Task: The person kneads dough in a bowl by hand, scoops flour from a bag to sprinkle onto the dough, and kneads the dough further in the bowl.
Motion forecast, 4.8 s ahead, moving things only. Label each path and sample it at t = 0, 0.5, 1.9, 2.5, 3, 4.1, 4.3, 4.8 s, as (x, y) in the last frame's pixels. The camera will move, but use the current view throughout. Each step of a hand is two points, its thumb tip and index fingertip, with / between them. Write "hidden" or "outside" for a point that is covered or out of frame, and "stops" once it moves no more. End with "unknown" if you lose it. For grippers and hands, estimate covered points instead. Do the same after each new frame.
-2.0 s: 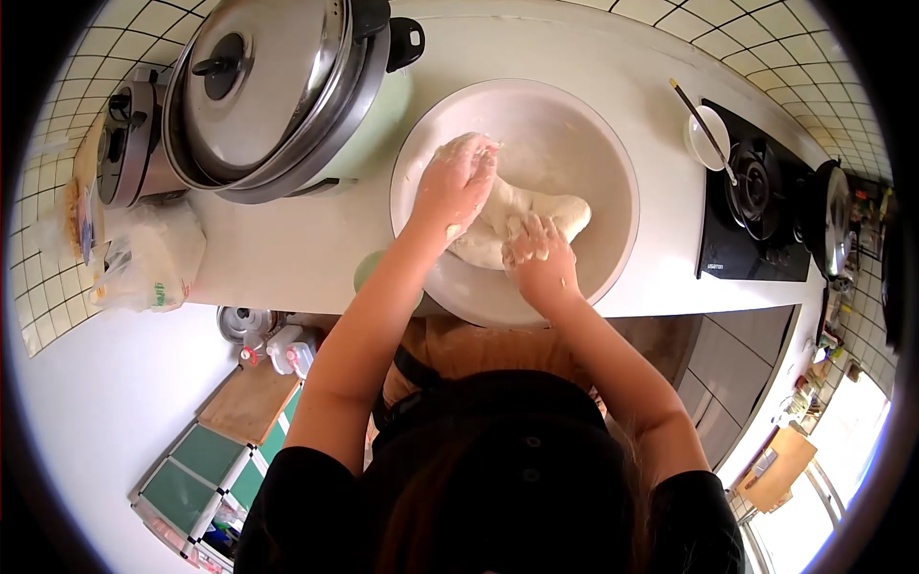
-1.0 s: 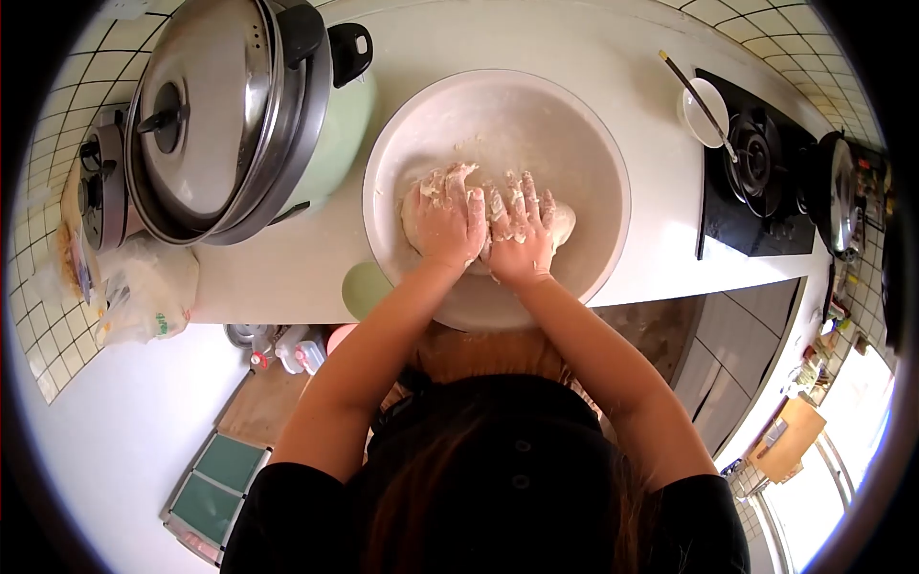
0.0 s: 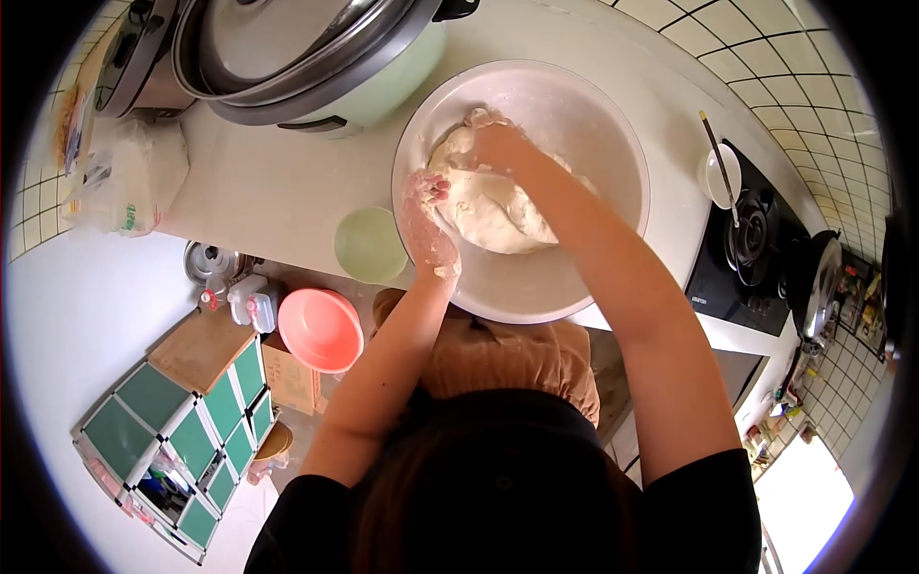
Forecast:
white dough: (500, 194) (522, 209) (546, 189) (539, 190) (549, 179) (543, 176) (541, 176) (529, 175)
left hand: (411, 188)/(437, 175) (439, 181)/(447, 165) (543, 148)/(545, 122) (495, 189)/(487, 167) (533, 128)/(535, 108) (560, 162)/(564, 140) (569, 156)/(572, 132) (485, 104)/(511, 118)
right hand: (457, 155)/(478, 115) (562, 241)/(551, 219) (589, 128)/(580, 113) (569, 187)/(620, 181) (560, 198)/(561, 173) (557, 164)/(573, 148) (564, 158)/(578, 144) (538, 169)/(564, 140)

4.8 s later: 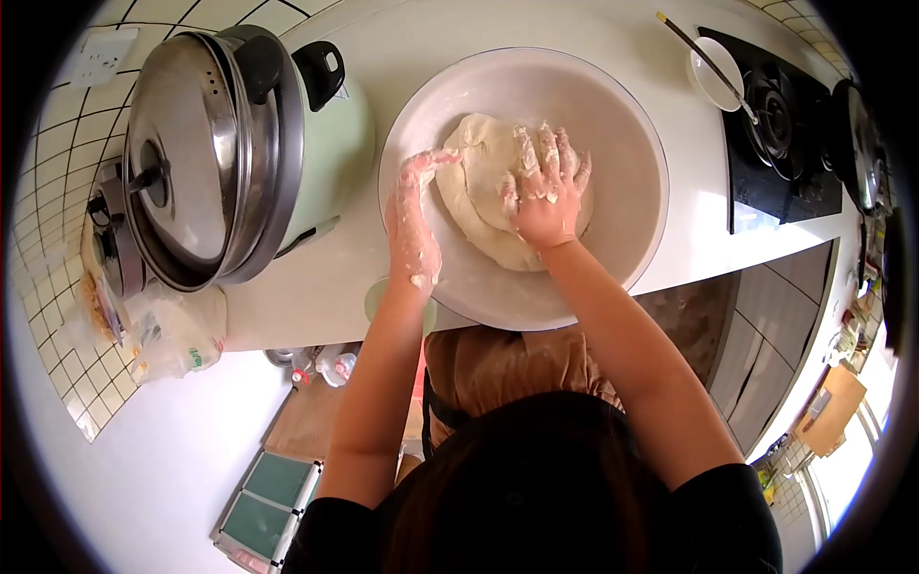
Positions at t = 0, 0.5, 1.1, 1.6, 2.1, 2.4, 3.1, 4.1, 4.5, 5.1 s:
white dough: (503, 192) (514, 198) (507, 217) (555, 265) (561, 264) (569, 290) (591, 259) (550, 258) (542, 222) (556, 227)
left hand: (406, 170)/(446, 158) (406, 219)/(434, 198) (440, 223)/(442, 202) (512, 225)/(495, 234) (537, 266)/(499, 252) (546, 290)/(522, 270) (553, 281)/(504, 230) (468, 307)/(455, 282) (491, 313)/(483, 289) (480, 322)/(474, 304)
right hand: (513, 176)/(523, 133) (552, 170)/(547, 135) (519, 203)/(503, 155) (619, 290)/(605, 274) (574, 236)/(586, 213) (593, 280)/(598, 245) (650, 244)/(653, 189) (671, 244)/(662, 207) (535, 208)/(520, 174) (451, 237)/(449, 205)

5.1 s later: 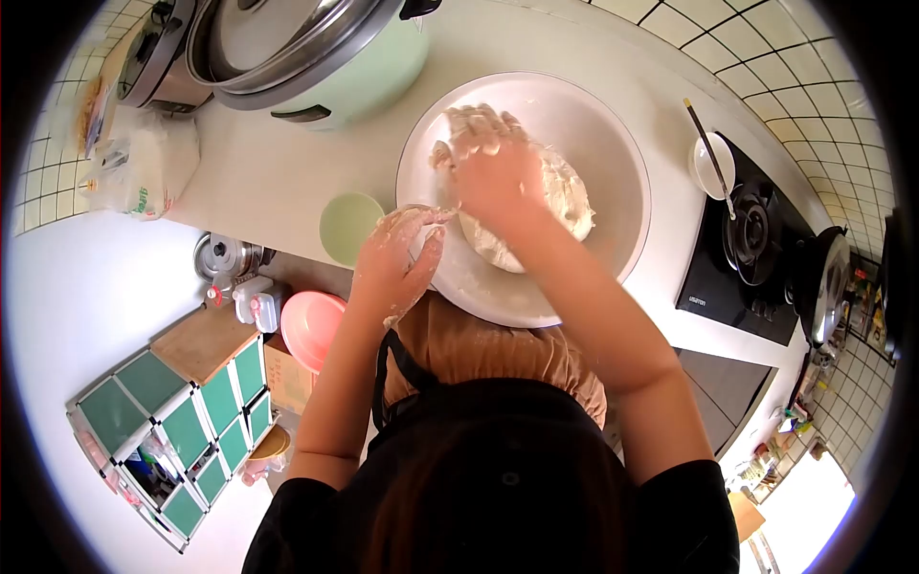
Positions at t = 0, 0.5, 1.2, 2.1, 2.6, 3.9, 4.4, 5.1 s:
left hand: (438, 233)/(440, 216) (417, 232)/(418, 238) (392, 178)/(462, 154) (404, 133)/(475, 122) (416, 144)/(477, 129) (405, 165)/(418, 183) (260, 224)/(266, 209) (114, 256)/(119, 258)
right hand: (445, 162)/(455, 142) (544, 169)/(560, 127) (567, 158)/(559, 134) (437, 212)/(470, 157) (409, 234)/(470, 170) (587, 223)/(588, 226) (506, 186)/(526, 203) (106, 199)/(112, 193)

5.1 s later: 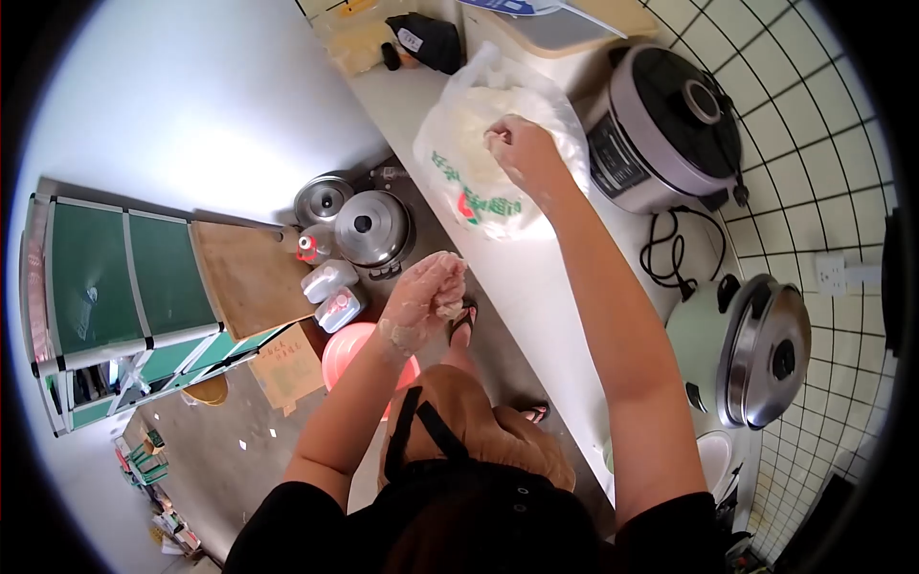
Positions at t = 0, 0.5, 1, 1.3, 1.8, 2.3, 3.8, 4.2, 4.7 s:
left hand: (448, 255)/(455, 272) (391, 235)/(392, 251) (455, 218)/(450, 236) (537, 280)/(532, 288) (625, 385)/(617, 398) (652, 468)/(645, 480) (679, 482)/(669, 488) (686, 496)/(693, 481) (689, 462)/(689, 447)
right hand: (490, 136)/(495, 138) (473, 147)/(472, 147) (491, 113)/(491, 124) (546, 168)/(525, 175) (708, 472)/(703, 463) (694, 490)/(698, 485) (711, 515)/(707, 513) (729, 509)/(729, 506) (698, 485)/(699, 478)

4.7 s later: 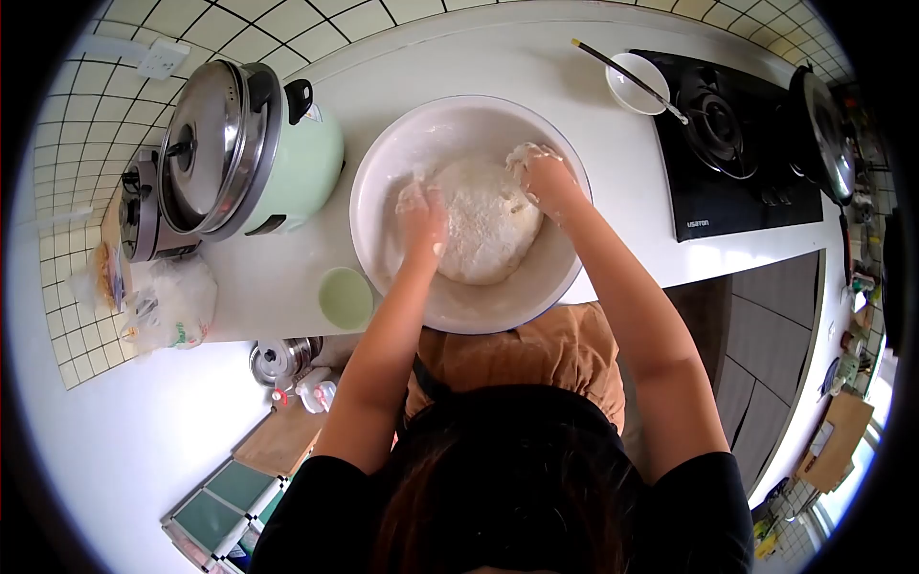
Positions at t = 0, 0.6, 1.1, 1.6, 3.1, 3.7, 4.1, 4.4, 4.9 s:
white dough: (480, 220) (473, 226) (460, 238) (422, 174) (471, 203) (468, 208) (465, 225) (480, 248) (473, 246)
left hand: (439, 190)/(427, 180) (422, 195)/(434, 206) (421, 204)/(423, 222) (372, 167)/(366, 189) (454, 182)/(439, 158) (373, 175)/(399, 168) (405, 178)/(417, 174) (459, 207)/(464, 211) (446, 229)/(448, 212)
right hand: (517, 169)/(513, 158) (485, 224)/(500, 183) (480, 253)/(482, 204) (457, 198)/(450, 139) (466, 183)/(472, 148) (452, 166)/(460, 148) (459, 226)/(457, 189) (467, 252)/(479, 234) (462, 241)/(464, 200)

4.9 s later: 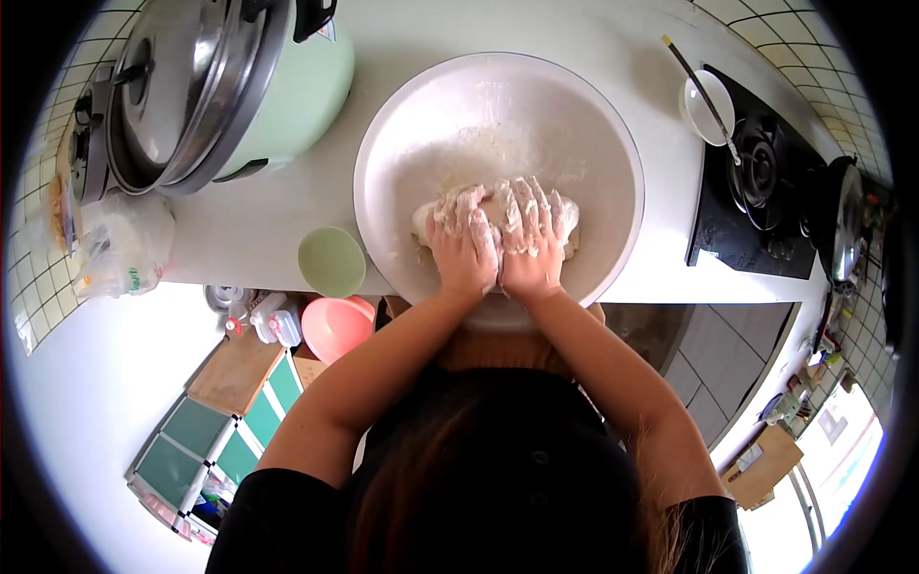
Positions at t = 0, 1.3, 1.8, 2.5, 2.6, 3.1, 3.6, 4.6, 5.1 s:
white dough: (497, 230) (505, 185) (521, 200) (506, 193) (506, 192) (516, 195) (512, 195) (512, 184) (511, 213)
large white mixing bowl: (498, 191) (498, 191) (498, 191) (498, 191) (498, 191) (498, 191) (506, 194) (529, 199) (529, 199)
left hand: (482, 216)/(483, 192) (355, 177)/(382, 163) (558, 199)/(558, 166) (527, 183)/(548, 158) (525, 179)/(546, 157) (530, 156)/(542, 140) (418, 99)/(411, 72) (473, 156)/(473, 139) (551, 190)/(546, 181)
right hand: (493, 230)/(508, 184) (419, 224)/(419, 188) (545, 240)/(551, 214) (496, 219)/(508, 220) (493, 214)/(504, 215) (535, 273)/(544, 274) (593, 285)/(604, 283) (553, 190)/(570, 165) (499, 277)/(506, 253)

